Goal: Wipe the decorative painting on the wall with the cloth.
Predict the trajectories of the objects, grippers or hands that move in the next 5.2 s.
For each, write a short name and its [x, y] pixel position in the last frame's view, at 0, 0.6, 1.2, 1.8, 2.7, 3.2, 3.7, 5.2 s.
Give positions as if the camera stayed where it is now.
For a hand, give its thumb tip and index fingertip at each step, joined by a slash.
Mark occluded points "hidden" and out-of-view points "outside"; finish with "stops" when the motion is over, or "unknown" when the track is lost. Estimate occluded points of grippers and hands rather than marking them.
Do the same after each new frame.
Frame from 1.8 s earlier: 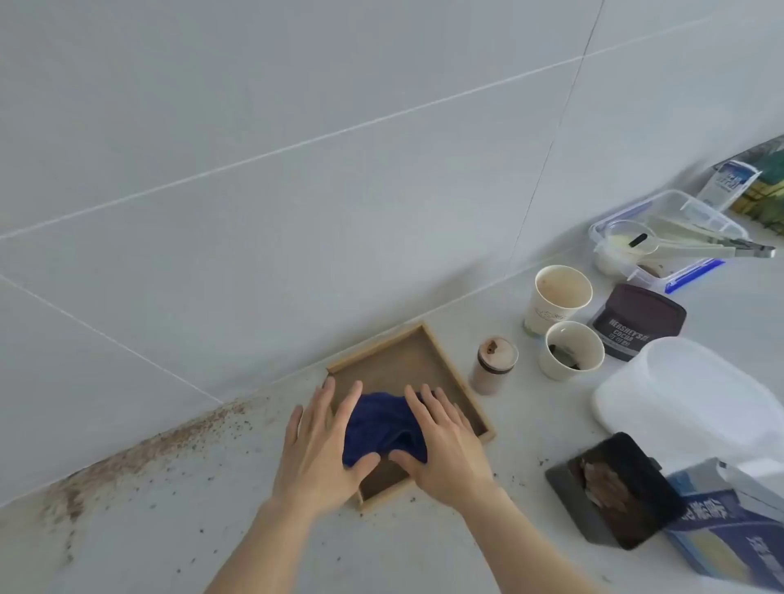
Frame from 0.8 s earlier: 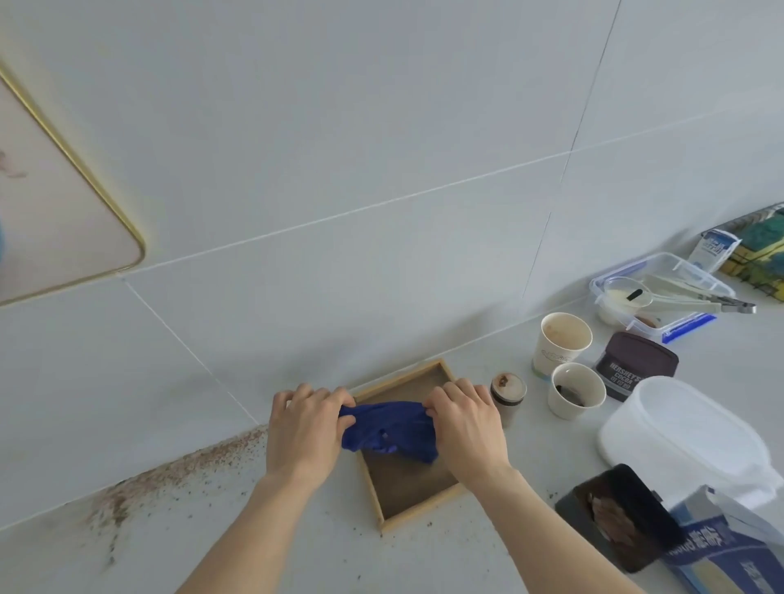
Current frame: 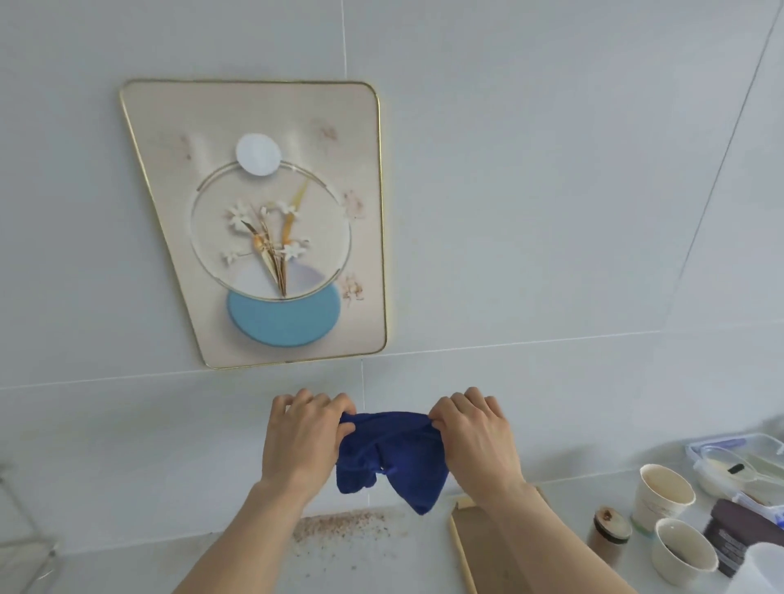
blue cloth: [392, 451] [325, 353] [355, 381] [357, 269] [361, 284] [343, 342] [385, 273] [367, 202]
left hand: [351, 413]/[350, 412] [284, 334]/[281, 326] [313, 349]/[317, 319] [319, 273]/[313, 234] stops
right hand: [459, 442]/[444, 432] [381, 317]/[370, 318] [360, 335]/[360, 323] [373, 287]/[356, 261] [389, 299]/[359, 272] [367, 356]/[335, 336] [400, 286]/[378, 257] [389, 220]/[361, 187]

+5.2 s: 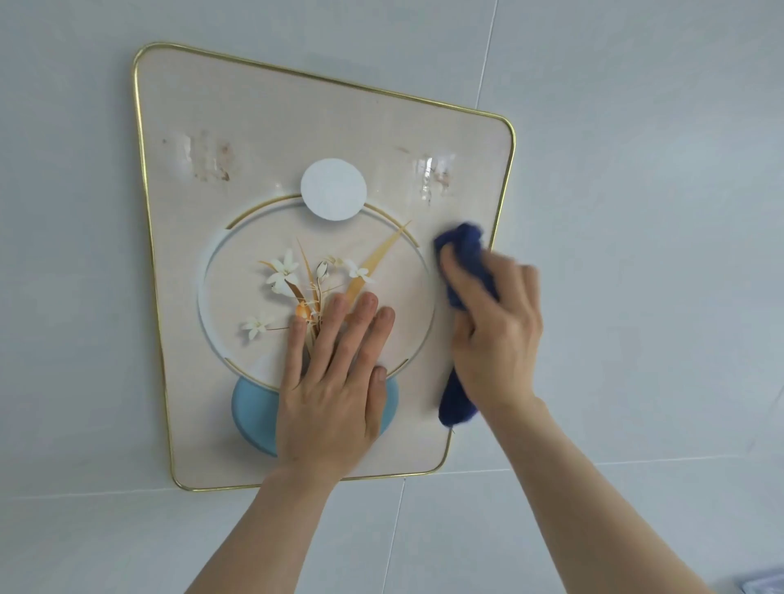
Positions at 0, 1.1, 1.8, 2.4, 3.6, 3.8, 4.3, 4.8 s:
blue cloth: [466, 272] [498, 171] [422, 212] [437, 216] [440, 286] [364, 198] [259, 202] [215, 134]
left hand: [372, 359]/[375, 304] [391, 303]/[374, 226] [387, 295]/[361, 220] [386, 296]/[364, 219] [359, 304]/[333, 214] [273, 278]/[168, 182] [263, 300]/[139, 201] [258, 299]/[137, 199]
right hand: [487, 299]/[457, 250] [492, 193]/[490, 130] [433, 226]/[398, 208] [456, 241]/[430, 221] [435, 277]/[418, 254] [361, 197]/[346, 154] [297, 215]/[228, 181] [250, 152]/[191, 122]

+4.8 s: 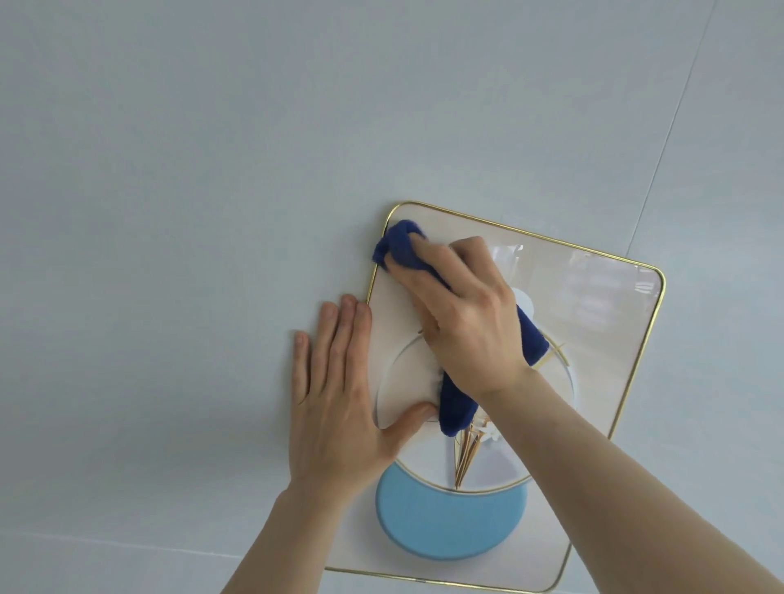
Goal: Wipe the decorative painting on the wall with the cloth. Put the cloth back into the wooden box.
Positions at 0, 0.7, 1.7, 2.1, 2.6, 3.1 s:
blue cloth: [423, 260] [426, 258] [504, 536] outside outside outside
left hand: [430, 396]/[354, 302] [432, 396]/[354, 304] [421, 434]/[351, 311] outside/[511, 512] outside outside
right hand: [444, 274]/[410, 250] [448, 282]/[419, 252] [480, 436]/[456, 426] outside outside outside

